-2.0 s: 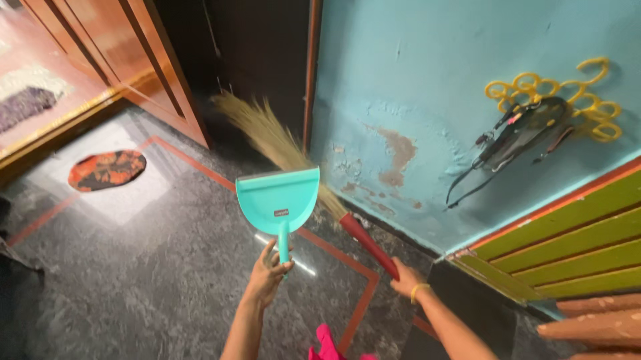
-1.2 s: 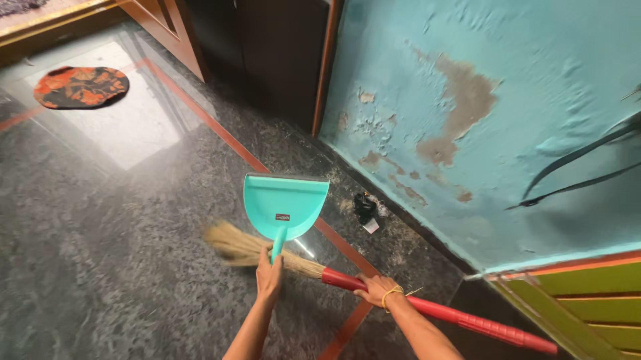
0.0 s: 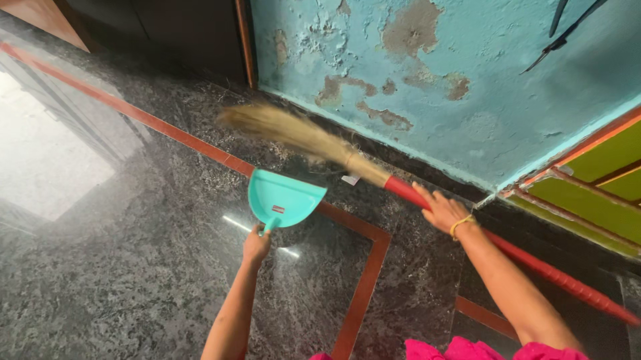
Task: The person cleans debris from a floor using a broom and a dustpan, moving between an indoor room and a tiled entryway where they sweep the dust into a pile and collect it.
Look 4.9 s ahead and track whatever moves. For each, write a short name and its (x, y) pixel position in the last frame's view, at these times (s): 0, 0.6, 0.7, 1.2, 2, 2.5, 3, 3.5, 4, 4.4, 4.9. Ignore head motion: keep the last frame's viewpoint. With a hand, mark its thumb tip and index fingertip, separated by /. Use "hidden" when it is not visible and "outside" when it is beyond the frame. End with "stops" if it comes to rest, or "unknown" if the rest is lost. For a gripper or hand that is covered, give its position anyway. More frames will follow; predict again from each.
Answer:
turquoise dustpan: (283, 200) (324, 203) (327, 203) (333, 206) (339, 216) (336, 217) (349, 217) (344, 218) (321, 213) (303, 212) (298, 214)
grass broom with red handle: (389, 182) (420, 201) (433, 204) (449, 225) (457, 246) (452, 253) (490, 254) (449, 267) (436, 237) (390, 239) (413, 263)
crumpled black plastic bag: (334, 174) (334, 190) (335, 187) (328, 207) (335, 213) (331, 212) (343, 212) (339, 214) (316, 209) (298, 209) (295, 209)
crumpled white wrapper: (350, 162) (345, 171) (344, 173) (337, 181) (337, 181) (337, 181) (337, 181) (337, 181) (310, 187) (286, 184) (283, 184)
flat white paper slip: (351, 179) (352, 190) (354, 188) (349, 198) (355, 207) (351, 210) (362, 210) (359, 214) (336, 208) (318, 208) (316, 214)
small orange scrap: hidden hidden hidden (316, 172) (316, 172) (316, 172) (316, 172) (316, 172) (298, 188) hidden hidden
left hand: (268, 229)/(262, 225) (313, 224)/(306, 219) (313, 221)/(309, 217) (319, 225)/(314, 220) (325, 232)/(318, 227) (321, 232)/(315, 230) (334, 232)/(328, 229) (331, 234)/(323, 233) (304, 232)/(300, 230) (290, 230)/(286, 229) (289, 232)/(280, 228)
right hand: (423, 213)/(418, 186) (458, 233)/(446, 203) (466, 237)/(455, 206) (488, 262)/(476, 229) (493, 287)/(483, 250) (488, 295)/(480, 259) (524, 306)/(516, 266) (478, 316)/(474, 276) (470, 285)/(460, 244) (426, 274)/(415, 240) (429, 298)/(438, 287)

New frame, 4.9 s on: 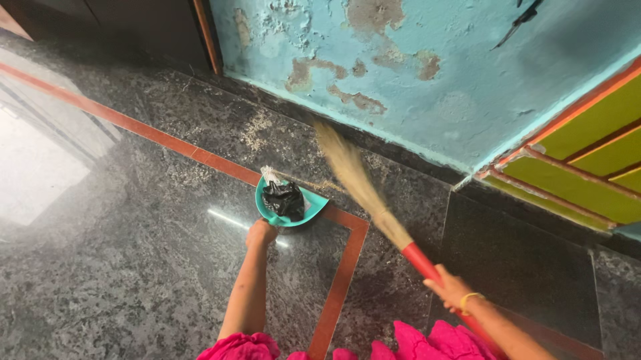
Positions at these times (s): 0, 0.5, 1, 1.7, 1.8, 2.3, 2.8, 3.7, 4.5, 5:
turquoise dustpan: (286, 204) (285, 201) (280, 208) (280, 212) (279, 213) (277, 215) (271, 213) (261, 208) (265, 222) (256, 231)
grass broom with red handle: (407, 247) (392, 190) (396, 218) (396, 234) (399, 215) (349, 211) (364, 201) (327, 194) (368, 225) (333, 261)
crumpled black plastic bag: (284, 200) (281, 198) (278, 207) (278, 211) (277, 210) (273, 212) (268, 212) (259, 205) (263, 218) (254, 229)
crumpled white wrapper: (269, 175) (266, 173) (261, 184) (262, 185) (262, 185) (259, 186) (253, 185) (250, 179) (263, 190) (247, 198)
left hand: (278, 224)/(269, 220) (276, 224)/(268, 222) (273, 230)/(267, 226) (272, 235)/(263, 233) (271, 239)/(262, 232) (260, 242)/(253, 234) (255, 243)/(248, 236) (233, 236)/(234, 226) (232, 249)/(236, 238) (227, 258)/(230, 251)
right hand: (424, 282)/(432, 269) (421, 224)/(426, 206) (438, 244)/(421, 214) (425, 263)/(423, 243) (427, 245)/(425, 223) (373, 234)/(372, 207) (381, 226)/(386, 203) (344, 219)/(348, 193) (380, 263)/(386, 232) (354, 297)/(353, 261)

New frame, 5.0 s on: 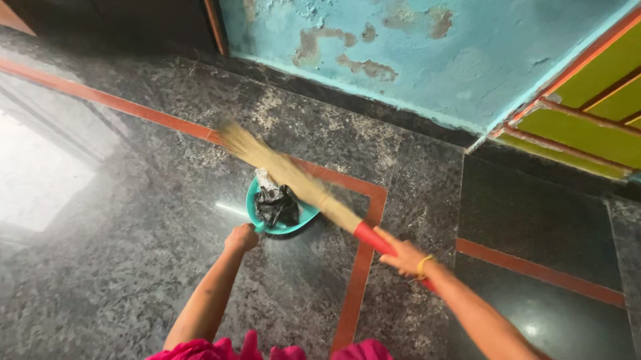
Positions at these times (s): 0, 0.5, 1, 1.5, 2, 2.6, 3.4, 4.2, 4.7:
turquoise dustpan: (279, 208) (273, 207) (266, 209) (251, 182) (203, 163) (209, 164) (216, 165) (217, 184) (253, 208)
grass broom with red handle: (359, 228) (360, 218) (360, 198) (362, 191) (283, 261) (322, 229) (319, 235) (345, 186) (354, 197)
crumpled black plastic bag: (276, 206) (271, 204) (264, 207) (249, 185) (203, 167) (208, 167) (215, 170) (214, 188) (249, 209)
crumpled white wrapper: (264, 179) (254, 181) (244, 183) (218, 171) (166, 159) (170, 157) (178, 158) (183, 174) (228, 191)
left hand: (254, 235)/(256, 229) (260, 235)/(250, 235) (254, 240)/(253, 231) (247, 222)/(244, 219) (209, 207)/(208, 206) (213, 207)/(213, 209) (218, 208)/(218, 208) (211, 222)/(211, 221) (238, 237)/(237, 238)
right hand: (382, 259)/(378, 227) (382, 249)/(378, 216) (384, 229)/(382, 195) (376, 224)/(382, 194) (308, 275)/(308, 269) (339, 253)/(342, 245) (341, 253)/(346, 239) (364, 211)/(368, 202) (376, 222)/(370, 192)

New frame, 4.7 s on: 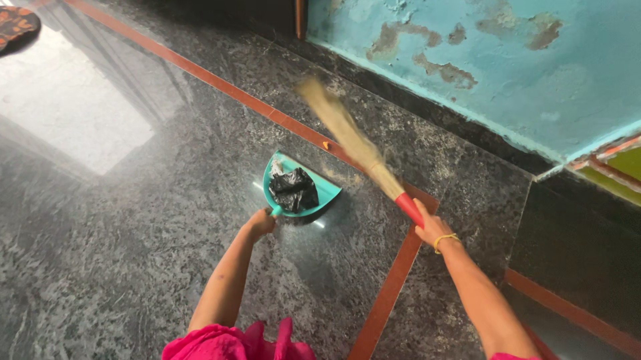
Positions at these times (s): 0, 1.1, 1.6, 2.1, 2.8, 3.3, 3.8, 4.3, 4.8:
turquoise dustpan: (297, 190) (302, 196) (298, 198) (286, 170) (215, 153) (238, 148) (239, 151) (200, 178) (202, 171)
grass broom with red handle: (400, 197) (410, 226) (381, 221) (404, 193) (310, 247) (358, 238) (374, 218) (268, 245) (341, 217)
crumpled black plastic bag: (293, 190) (299, 197) (295, 198) (283, 172) (214, 157) (237, 153) (238, 157) (199, 185) (200, 177)
crumpled white wrapper: (276, 169) (286, 174) (280, 177) (263, 150) (177, 142) (202, 135) (202, 137) (158, 168) (159, 162)
small orange scrap: (325, 145) (289, 178) (268, 180) (254, 156) (197, 153) (233, 157) (224, 172) (140, 226) (97, 246)
left hand: (279, 214)/(277, 215) (276, 223)/(281, 218) (277, 223)/(280, 218) (263, 207)/(264, 200) (211, 199)/(213, 197) (229, 196)/(231, 194) (229, 199)/(230, 196) (191, 229)/(189, 224) (194, 225)/(193, 219)
right hand: (418, 227)/(418, 195) (434, 260)/(428, 223) (403, 254)/(396, 219) (415, 222)/(425, 195) (329, 262)/(329, 252) (375, 260)/(376, 245) (391, 237)/(395, 221) (286, 255)/(291, 247) (356, 237)/(360, 228)

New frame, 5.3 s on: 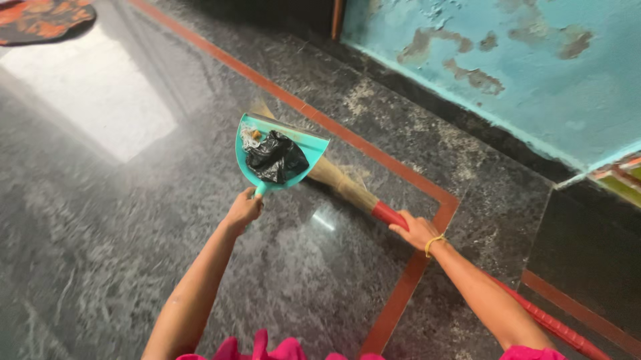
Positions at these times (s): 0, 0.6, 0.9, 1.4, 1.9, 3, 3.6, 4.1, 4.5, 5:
turquoise dustpan: (278, 154) (382, 150) (395, 160) (330, 175) (308, 192) (303, 200) (290, 202) (283, 206) (277, 202) (268, 208)
grass broom with red handle: (376, 207) (469, 224) (523, 276) (417, 235) (418, 236) (371, 201) (379, 249) (387, 229) (372, 240) (373, 228)
crumpled black plastic bag: (275, 157) (379, 151) (395, 160) (329, 175) (306, 191) (302, 200) (288, 204) (282, 205) (277, 204) (266, 211)
crumpled white wrapper: (249, 137) (364, 125) (379, 136) (317, 149) (296, 170) (286, 181) (275, 183) (267, 184) (261, 183) (255, 187)
small orange scrap: (255, 134) (370, 123) (385, 135) (323, 149) (300, 170) (291, 179) (280, 181) (272, 183) (266, 181) (261, 186)
left hand: (261, 196)/(264, 193) (355, 176)/(355, 170) (367, 187)/(370, 183) (301, 198)/(301, 197) (284, 209)/(283, 215) (287, 222)/(283, 229) (279, 221)/(277, 223) (273, 219)/(268, 227) (264, 201)/(254, 219) (248, 225)/(241, 229)
right hand: (392, 227)/(398, 213) (474, 248)/(489, 243) (515, 300)/(532, 308) (410, 256)/(423, 260) (411, 257)/(430, 248) (388, 227)/(389, 198) (385, 272)/(397, 250) (389, 254)/(403, 230) (380, 267)/(388, 239) (376, 255)/(388, 230)

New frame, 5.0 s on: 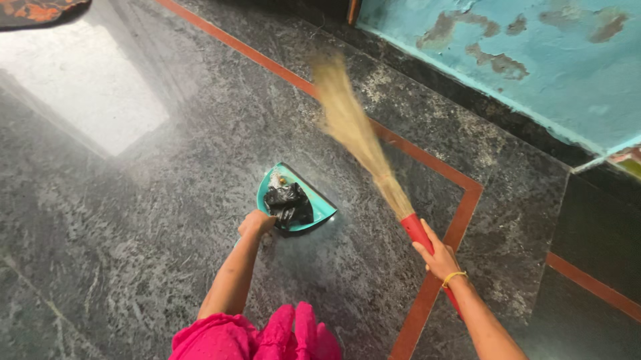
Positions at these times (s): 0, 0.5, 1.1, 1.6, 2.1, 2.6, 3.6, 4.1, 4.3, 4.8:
turquoise dustpan: (291, 202) (288, 200) (222, 158) (239, 161) (253, 160) (213, 177) (288, 162) (276, 188) (282, 199) (286, 203)
grass broom with red handle: (408, 218) (403, 247) (289, 294) (362, 240) (402, 262) (240, 274) (390, 272) (372, 194) (404, 193) (402, 238)
crumpled black plastic bag: (289, 205) (284, 203) (218, 166) (235, 169) (248, 168) (208, 186) (282, 170) (270, 194) (277, 203) (283, 205)
crumpled white wrapper: (276, 181) (269, 182) (189, 144) (209, 146) (225, 144) (180, 162) (261, 141) (255, 169) (266, 176) (271, 180)
flat white paper slip: hidden hidden hidden (262, 159) (274, 160) (238, 175) (308, 165) hidden hidden hidden
small orange scrap: (282, 179) (274, 180) (197, 142) (217, 145) (233, 143) (189, 160) (269, 141) (261, 168) (271, 176) (276, 181)
left hand: (274, 221)/(265, 225) (271, 217)/(261, 224) (211, 189)/(210, 203) (226, 193)/(222, 207) (238, 190)/(233, 202) (199, 211)/(196, 225) (270, 191)/(264, 197) (257, 211)/(246, 212) (263, 216)/(251, 217) (271, 217)/(255, 219)
right hand: (414, 246)/(423, 219) (418, 273)/(418, 248) (313, 311)/(305, 286) (371, 265)/(376, 243) (416, 285)/(411, 258) (263, 287)/(256, 263) (407, 291)/(402, 262) (388, 218)/(390, 194) (408, 220)/(415, 193) (412, 270)/(417, 237)

